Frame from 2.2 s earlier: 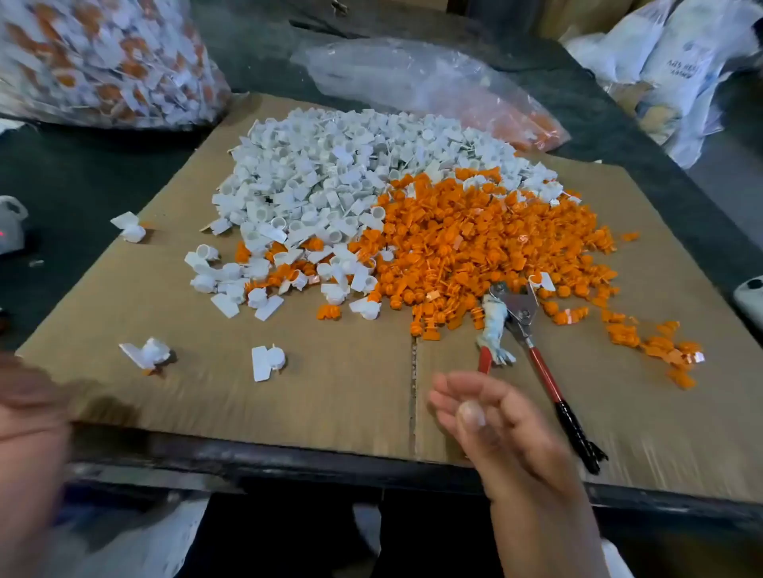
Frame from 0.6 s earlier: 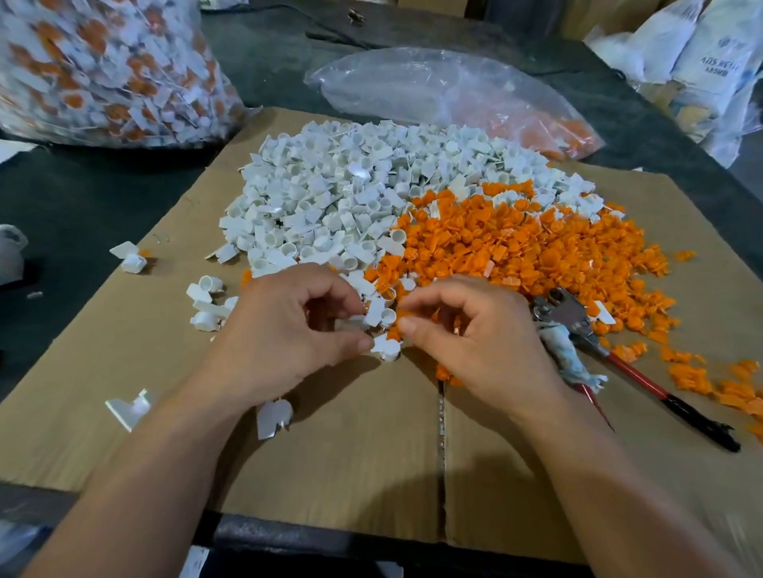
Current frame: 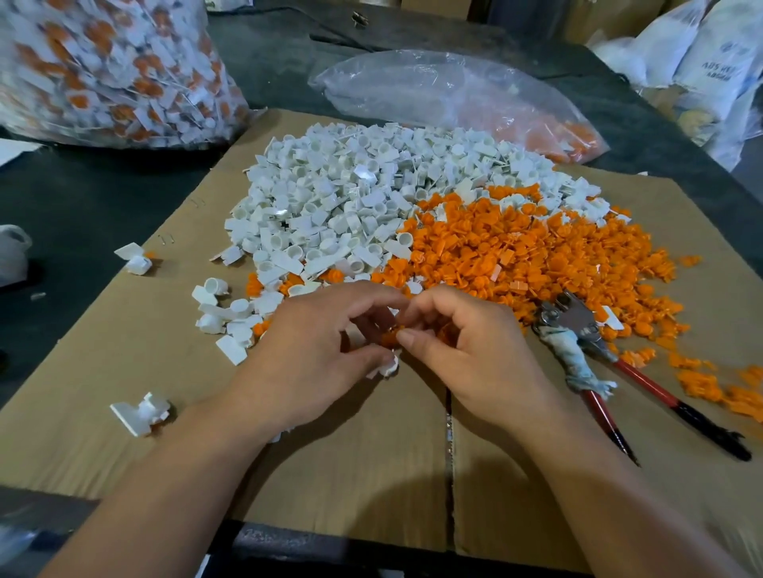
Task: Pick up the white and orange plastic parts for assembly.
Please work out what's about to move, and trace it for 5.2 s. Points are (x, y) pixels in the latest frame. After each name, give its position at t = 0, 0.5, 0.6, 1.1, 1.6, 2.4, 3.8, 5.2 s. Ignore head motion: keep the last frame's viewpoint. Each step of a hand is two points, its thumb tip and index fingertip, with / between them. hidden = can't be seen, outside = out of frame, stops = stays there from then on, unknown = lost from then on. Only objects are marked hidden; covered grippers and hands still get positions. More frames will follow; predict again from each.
white plastic part with flat tab: (389, 366) (395, 383) (397, 387) (358, 276) (345, 261) (400, 270) (416, 290) (411, 293)
small orange plastic insert: hidden hidden hidden (385, 341) (403, 300) (450, 268) (436, 288) (428, 304)
left hand: (398, 363)/(418, 306) (427, 402)/(410, 383) (427, 407)/(411, 385) (354, 282)/(369, 264) (328, 262)/(360, 237) (402, 288)/(420, 256) (432, 331)/(440, 268) (428, 318)/(430, 302)
right hand: (393, 332)/(396, 327) (414, 306)/(408, 304) (414, 307)/(406, 303) (386, 350)/(372, 322) (399, 303)/(391, 289) (453, 270)/(454, 248) (432, 297)/(432, 260) (415, 317)/(418, 280)

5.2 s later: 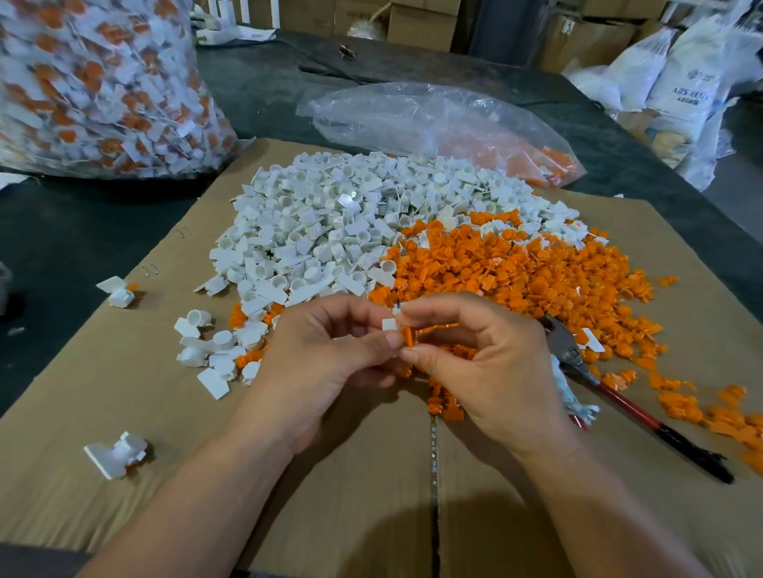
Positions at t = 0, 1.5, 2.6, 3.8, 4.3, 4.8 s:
small orange plastic insert: (408, 335) (404, 335) (398, 323) stops
left hand: (408, 348)/(410, 333) (402, 344)/(408, 331) (395, 327)/(393, 317) stops
right hand: (396, 347)/(396, 313) (391, 346)/(393, 292) (394, 331)/(394, 305) (400, 324)/(400, 318) (400, 337)/(391, 291) (398, 335)/(388, 290)

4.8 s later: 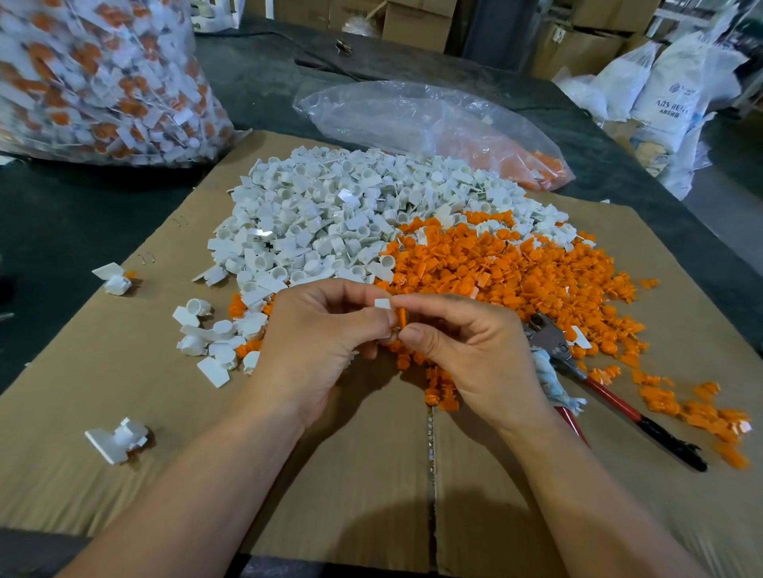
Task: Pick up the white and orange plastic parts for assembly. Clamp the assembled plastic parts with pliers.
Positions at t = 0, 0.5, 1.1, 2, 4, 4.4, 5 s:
red-handled pliers with cloth wrap: (570, 378) (570, 378) (570, 378) (570, 378) hidden (675, 353) (527, 376)
white plastic part with flat tab: (384, 307) (387, 304) (383, 302) (384, 303) (389, 304) (386, 301) (390, 289)
small orange plastic insert: (402, 317) (403, 314) (398, 311) (398, 308) (402, 310) (398, 308) (403, 293)
left hand: (398, 322)/(401, 309) (401, 317)/(406, 307) (396, 315)/(399, 306) (395, 315)/(395, 306) (398, 316)/(393, 301) (393, 315)/(389, 301) (402, 303)/(397, 290)
right hand: (400, 327)/(391, 283) (401, 327)/(394, 284) (397, 333)/(402, 268) (402, 322)/(399, 296) unknown

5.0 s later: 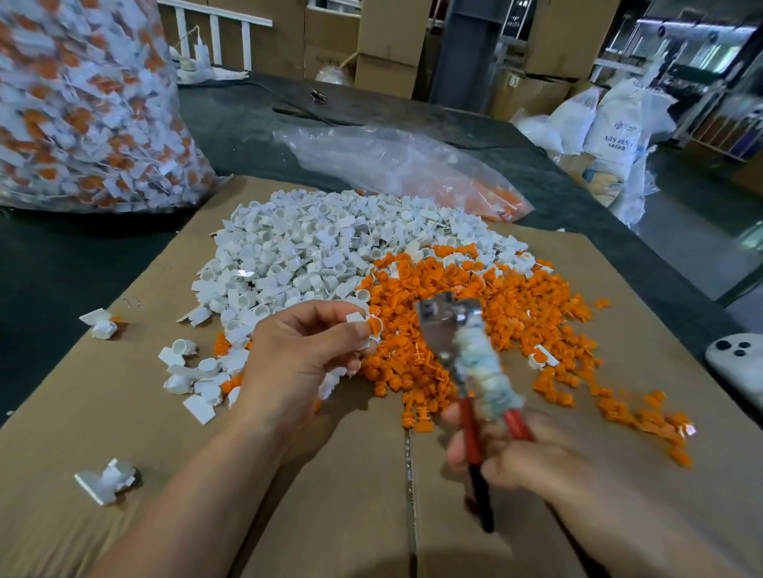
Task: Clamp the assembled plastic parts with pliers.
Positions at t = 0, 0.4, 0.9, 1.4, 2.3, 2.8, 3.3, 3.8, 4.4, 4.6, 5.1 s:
red-handled pliers with cloth wrap: (483, 393) (467, 366) (480, 354) (461, 366) (459, 379) (458, 379) (456, 380) (456, 384) (455, 385) (490, 388) (576, 439)
white plastic part with flat tab: (362, 322) (367, 308) (384, 286) (372, 284) (377, 293) (373, 294) (372, 295) (373, 299) (375, 301) (360, 293) (371, 303)
small orange plastic insert: (374, 325) (379, 312) (402, 290) (389, 287) (393, 299) (390, 301) (390, 302) (391, 307) (393, 309) (373, 296) (383, 299)
left hand: (374, 334)/(370, 322) (380, 323)/(373, 309) (397, 296)/(400, 282) (386, 295)/(388, 283) (401, 310)/(395, 294) (390, 308)/(393, 293) (389, 308)/(390, 295) (392, 309)/(392, 304) (391, 310)/(396, 305) (375, 301)/(371, 296) (382, 315)/(382, 290)
right hand: (453, 488)/(419, 429) (467, 437)/(422, 390) (455, 395)/(483, 395) (446, 386)/(446, 301) (439, 399)/(455, 382) (443, 392)/(453, 374) (436, 388)/(443, 391) (436, 396)/(444, 398) (437, 405)/(448, 401) (470, 421)/(485, 405) (567, 485)/(576, 424)

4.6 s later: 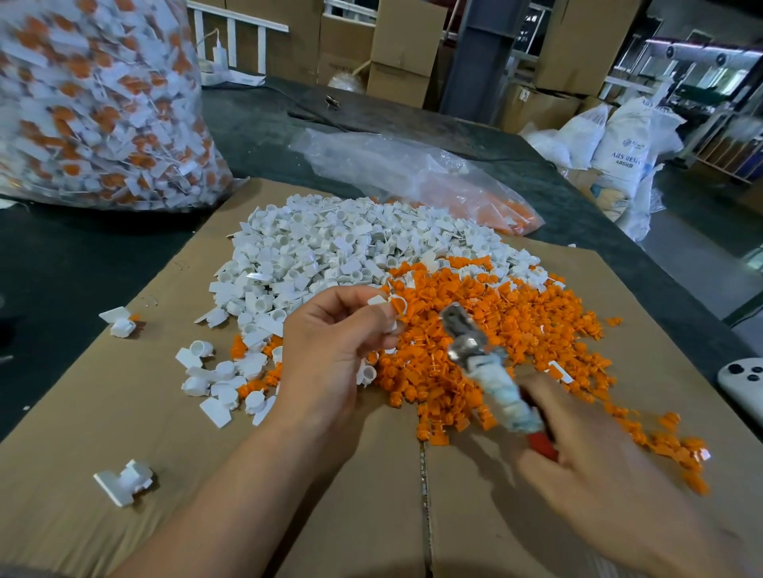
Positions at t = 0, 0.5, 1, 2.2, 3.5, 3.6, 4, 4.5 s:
red-handled pliers with cloth wrap: (513, 405) (594, 459) (588, 452) (598, 457) stops
white plastic part with flat tab: (384, 303) (394, 313) (418, 330) (422, 351) (420, 349) (420, 349) (422, 351) (428, 349)
small orange plastic insert: (397, 306) (405, 309) (421, 342) (419, 362) (419, 359) (420, 359) (416, 363) hidden
left hand: (397, 312)/(396, 307) (403, 326)/(406, 301) (411, 331)/(418, 304) (414, 333)/(407, 317) (413, 331)/(401, 313) (415, 332)/(403, 312) (414, 337)/(419, 337) (420, 341)/(419, 356)
right hand: (490, 437)/(506, 422) (586, 506)/(592, 443) (599, 519)/(565, 415) (419, 368)/(437, 355) (415, 371)/(427, 339) (414, 368)/(426, 342) (411, 368)/(419, 356) (414, 370)/(426, 354)

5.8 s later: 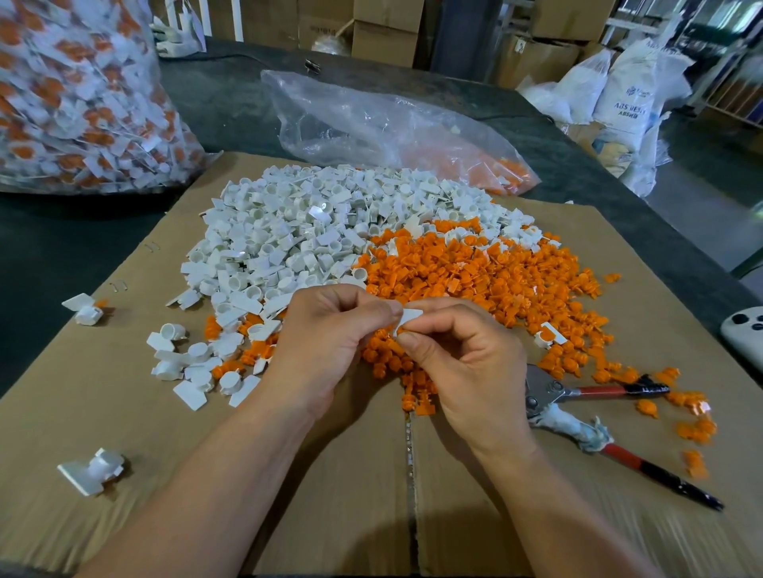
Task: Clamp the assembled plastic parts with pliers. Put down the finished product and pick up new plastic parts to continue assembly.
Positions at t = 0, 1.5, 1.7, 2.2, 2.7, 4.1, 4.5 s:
white plastic part with flat tab: (408, 317) (135, 290) (134, 289) (132, 291) stops
white plastic part with round socket: hidden (316, 367) (316, 367) (316, 367) (316, 367) (316, 367) (349, 348)
left hand: (402, 307)/(397, 327) (135, 299)/(133, 303) (135, 295)/(134, 295) (263, 208)/(263, 217) (284, 300)/(279, 290) (302, 325)/(316, 318) (344, 347)/(346, 357)
right hand: (395, 332)/(405, 320) (425, 330)/(422, 310) (429, 328)/(424, 308) (430, 329)/(423, 307) (417, 328)/(420, 314) (392, 341)/(383, 324) (347, 341)/(341, 321)

